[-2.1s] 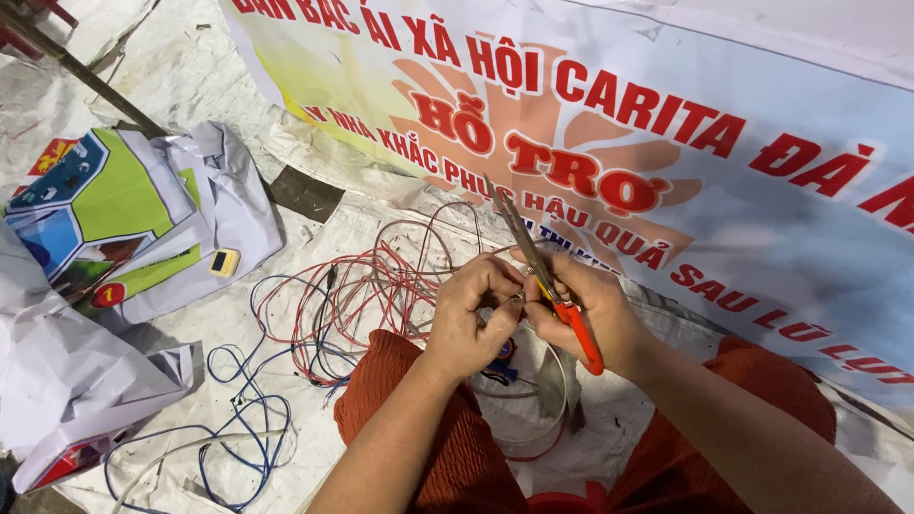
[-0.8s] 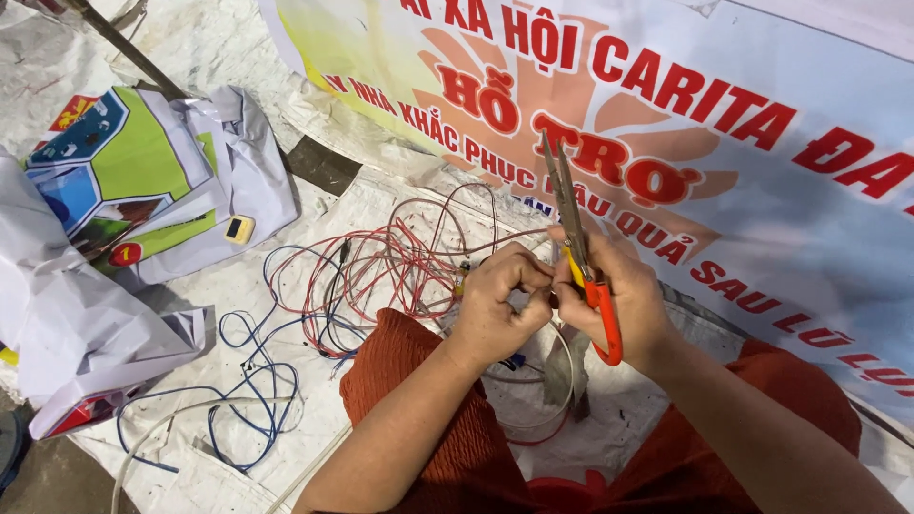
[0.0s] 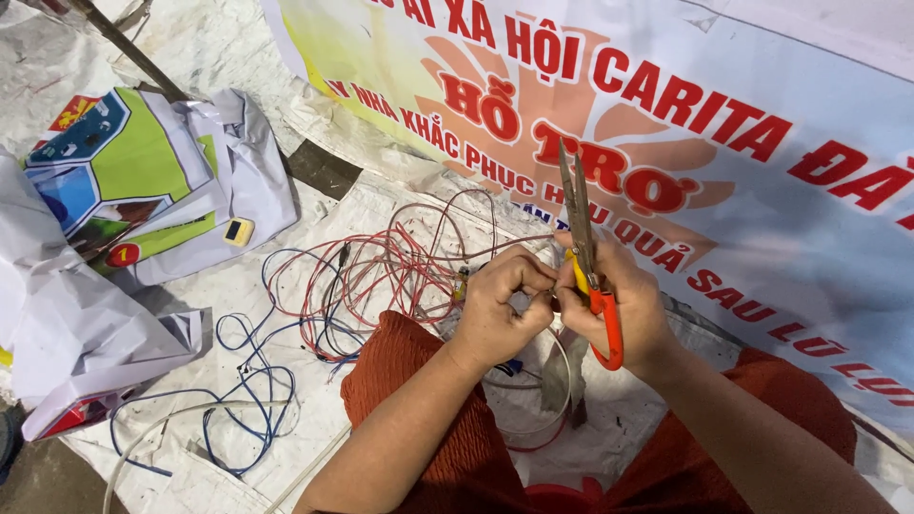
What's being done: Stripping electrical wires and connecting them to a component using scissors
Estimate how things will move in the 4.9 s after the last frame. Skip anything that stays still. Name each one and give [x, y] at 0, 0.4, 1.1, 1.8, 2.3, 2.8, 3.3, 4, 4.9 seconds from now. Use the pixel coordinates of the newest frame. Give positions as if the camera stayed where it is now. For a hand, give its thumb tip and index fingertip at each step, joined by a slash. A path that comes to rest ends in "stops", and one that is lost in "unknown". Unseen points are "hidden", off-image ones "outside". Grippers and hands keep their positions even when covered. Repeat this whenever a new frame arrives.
scissors with red and yellow handles: [587, 267] [591, 270] [677, 215] [641, 223] [620, 234] [603, 247] [597, 251] [617, 253] [605, 288]
flat white LED strip cable: [551, 296] [550, 292] [583, 273] [571, 263] [568, 256] [535, 245] [540, 249] [540, 255] [500, 251]
left hand: [548, 289]/[547, 291] [543, 287]/[548, 284] [573, 286]/[581, 270] [577, 278]/[566, 254] [559, 265]/[565, 260] [521, 253]/[542, 276] [525, 262]/[542, 292] [526, 264]/[547, 274] [498, 269]/[501, 247]
right hand: [565, 292]/[563, 238] [558, 297]/[568, 236] [621, 259]/[636, 205] [588, 274]/[610, 203] [582, 273]/[597, 219] [572, 279]/[595, 198] [613, 280]/[595, 220] [589, 291]/[599, 222] [594, 333]/[582, 259]

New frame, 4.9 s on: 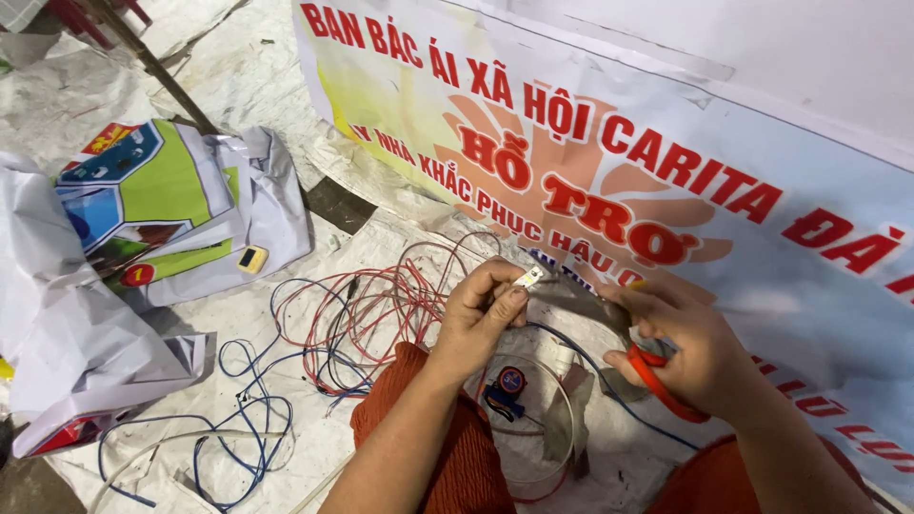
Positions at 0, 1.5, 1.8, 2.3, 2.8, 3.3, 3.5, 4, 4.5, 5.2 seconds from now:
scissors with red and yellow handles: [623, 323] [616, 329] [615, 335] [609, 356] [611, 344] [612, 346] [613, 348] [614, 346] [614, 347] [625, 348]
flat white LED strip cable: [524, 281] [510, 281] [511, 283] [505, 286] [505, 292] [503, 291] [504, 292] [502, 295] [502, 300] [507, 308]
left hand: [522, 299]/[525, 278] [509, 293]/[517, 269] [506, 293]/[517, 275] [499, 292]/[510, 277] [496, 300]/[511, 287] [495, 298]/[511, 284] [495, 298]/[511, 286] [494, 301]/[512, 290] [489, 307]/[511, 296] [496, 312]/[517, 305]
right hand: [611, 366]/[602, 293] [648, 355]/[622, 297] [650, 363]/[620, 302] [603, 398]/[584, 334] [633, 376]/[615, 318] [654, 375]/[616, 316] [643, 374]/[611, 318] [656, 375]/[618, 318] [659, 369]/[616, 320] [684, 369]/[654, 331]

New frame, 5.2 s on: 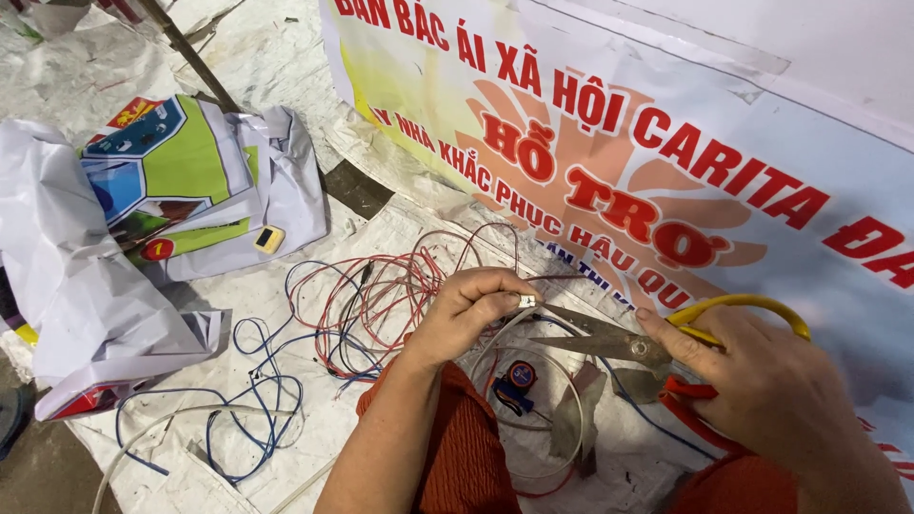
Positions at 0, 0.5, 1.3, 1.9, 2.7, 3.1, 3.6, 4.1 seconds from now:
scissors with red and yellow handles: [644, 348] [644, 351] [624, 338] [615, 320] [613, 316] [617, 334] [618, 337] [612, 353]
flat white LED strip cable: [524, 301] [522, 310] [516, 292] [515, 267] [509, 266] [510, 273] [513, 277] [519, 277]
left hand: [513, 305]/[535, 299] [505, 314]/[530, 311] [504, 297]/[527, 289] [510, 273]/[531, 256] [510, 285]/[524, 251] [523, 286]/[529, 255] [525, 289]/[532, 268] [527, 288]/[535, 269]
right hand: [706, 373]/[676, 332] [700, 353]/[647, 318] [665, 349]/[631, 304] [632, 340]/[625, 288] [600, 355]/[618, 286] [609, 394]/[611, 306] [609, 386]/[618, 303] [604, 407]/[612, 320]

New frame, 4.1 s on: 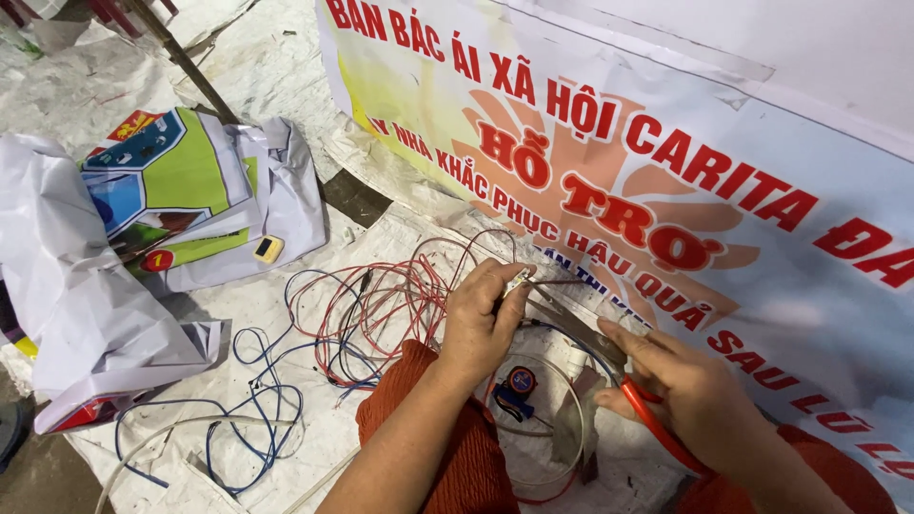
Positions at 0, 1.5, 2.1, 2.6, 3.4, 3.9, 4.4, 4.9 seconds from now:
scissors with red and yellow handles: [608, 354] [592, 348] [586, 358] [595, 349] [593, 360] [597, 361] [598, 360] [598, 352]
left hand: [524, 290]/[531, 272] [520, 281]/[520, 266] [518, 283]/[517, 269] [520, 297]/[527, 270] [504, 281]/[508, 267] [504, 289]/[508, 279] [498, 292]/[501, 281] [529, 311]/[530, 284]
right hand: [602, 407]/[608, 321] [620, 368]/[555, 357] [623, 351]/[548, 381] [631, 380]/[575, 388] [619, 390]/[546, 381] [618, 397]/[574, 374] [627, 392]/[563, 370] [630, 365]/[559, 353]

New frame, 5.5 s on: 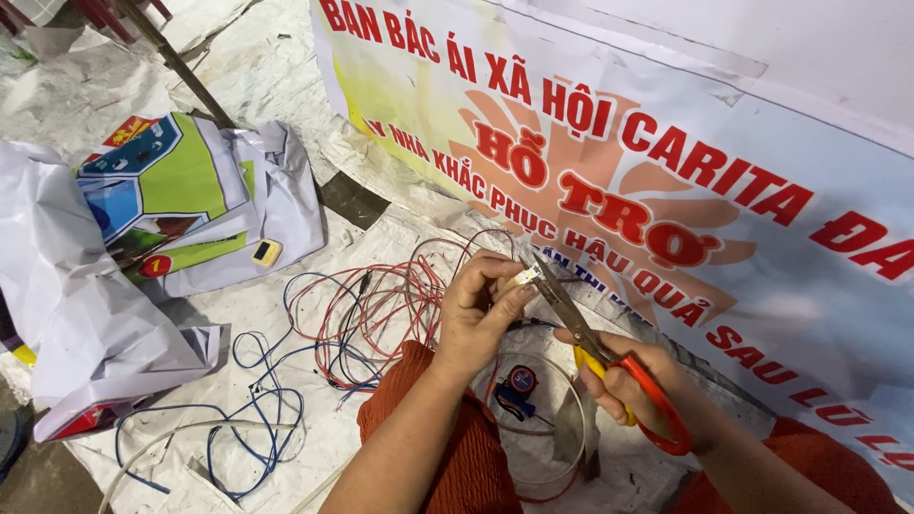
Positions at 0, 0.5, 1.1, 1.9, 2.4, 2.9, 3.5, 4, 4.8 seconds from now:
scissors with red and yellow handles: [588, 340] [588, 337] [589, 346] [587, 333] [589, 338] [587, 343] [586, 338] [595, 348] [629, 255]
flat white LED strip cable: [518, 280] [516, 279] [513, 280] [515, 275] [505, 269] [501, 269] [499, 272] [504, 268] [586, 299]
left hand: [530, 296]/[521, 274] [523, 292]/[519, 274] [521, 290]/[513, 277] [520, 290]/[510, 279] [513, 283]/[503, 270] [510, 282]/[501, 271] [508, 284]/[500, 273] [504, 275]/[499, 271] [596, 305]/[593, 292]
right hand: [603, 371]/[561, 338] [614, 359]/[561, 349] [599, 385]/[574, 365] [562, 374]/[599, 292] [613, 377]/[578, 363] [585, 410]/[579, 321] [561, 393]/[585, 310] [600, 405]/[585, 336] [604, 296]/[614, 244]

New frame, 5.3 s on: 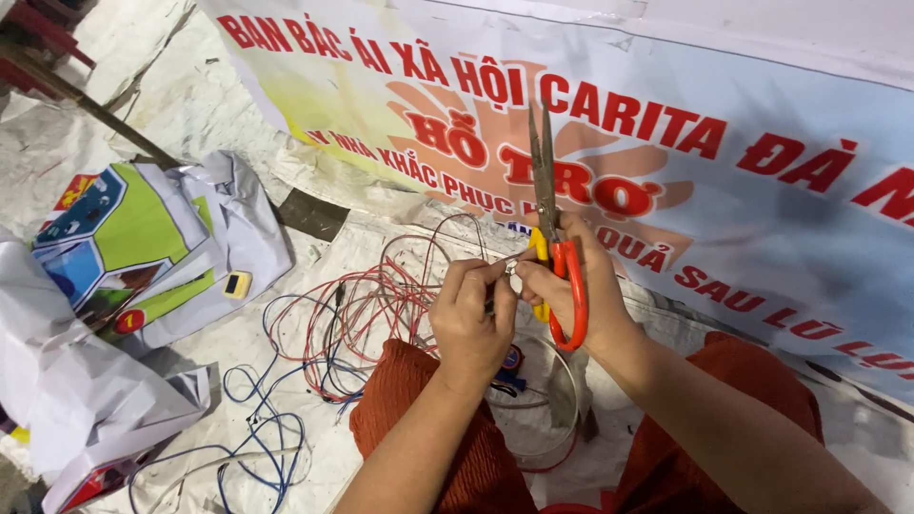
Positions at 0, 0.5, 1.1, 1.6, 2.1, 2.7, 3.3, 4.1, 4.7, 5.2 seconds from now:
scissors with red and yellow handles: [550, 226] [547, 215] [556, 208] [565, 212] [565, 213] [577, 210] [598, 260] [693, 269] [664, 217] [619, 222]
flat white LED strip cable: [508, 270] [501, 267] [506, 261] [509, 265] [522, 268] [521, 262] [505, 278] [631, 290] [594, 274] [578, 276]
left hand: [499, 272]/[501, 274] [489, 267]/[494, 273] [487, 260]/[490, 266] [500, 271]/[500, 289] [516, 286]/[511, 293] [509, 273]/[518, 266] [530, 288]/[513, 267] [602, 295]/[596, 280] [588, 284]/[573, 269] [583, 279]/[570, 274]
right hand: [523, 267]/[533, 222] [512, 261]/[534, 205] [517, 246]/[520, 240] [527, 258]/[544, 200] [535, 257]/[529, 234] [541, 255]/[543, 210] [587, 302]/[585, 243] [664, 277]/[657, 247] [624, 270]/[621, 226] [589, 260]/[587, 235]

